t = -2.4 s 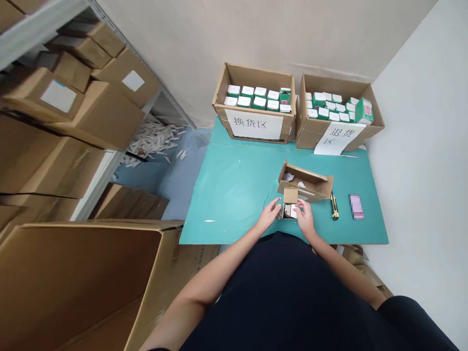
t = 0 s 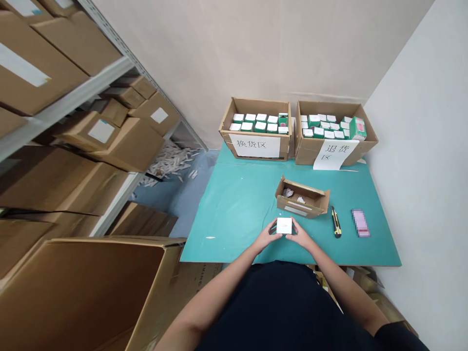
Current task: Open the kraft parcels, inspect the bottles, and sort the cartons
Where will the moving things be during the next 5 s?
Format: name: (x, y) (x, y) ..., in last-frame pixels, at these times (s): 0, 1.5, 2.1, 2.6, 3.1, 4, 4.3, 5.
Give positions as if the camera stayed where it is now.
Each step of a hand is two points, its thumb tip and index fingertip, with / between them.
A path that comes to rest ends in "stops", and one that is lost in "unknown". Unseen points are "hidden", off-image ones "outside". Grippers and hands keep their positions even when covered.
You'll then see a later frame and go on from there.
green carton with white lid: (284, 226) (270, 97) (280, 105) (280, 104) (280, 119) (281, 125) stops
left hand: (282, 235)/(280, 217) (260, 93)/(261, 85) (274, 100)/(274, 97) (273, 100)/(273, 97) (275, 118)/(277, 116) (265, 128)/(268, 125) (265, 152)/(268, 151) (281, 194)/(280, 194)
right hand: (285, 237)/(287, 217) (266, 92)/(272, 84) (278, 101)/(281, 97) (277, 99)/(279, 96) (280, 116)/(281, 112) (279, 124)/(275, 123) (298, 145)/(295, 143) unknown

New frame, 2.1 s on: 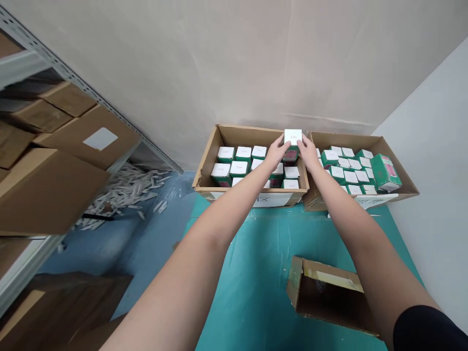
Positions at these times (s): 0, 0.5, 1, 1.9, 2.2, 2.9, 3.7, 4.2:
green carton with white lid: (292, 138) (294, 139) (289, 153) (290, 161) stops
small open kraft parcel box: (333, 294) (333, 294) (333, 294) (333, 294) (333, 294) (332, 291) outside outside
left hand: (293, 140)/(288, 133) (292, 140)/(288, 133) (289, 158)/(289, 154) (281, 183)/(283, 175) (287, 229)/(286, 219) (306, 282)/(301, 277) outside/(312, 335) outside
right hand: (297, 140)/(298, 131) (298, 138)/(296, 131) (294, 156)/(295, 148) (298, 172)/(291, 167) (341, 221)/(332, 211) unknown

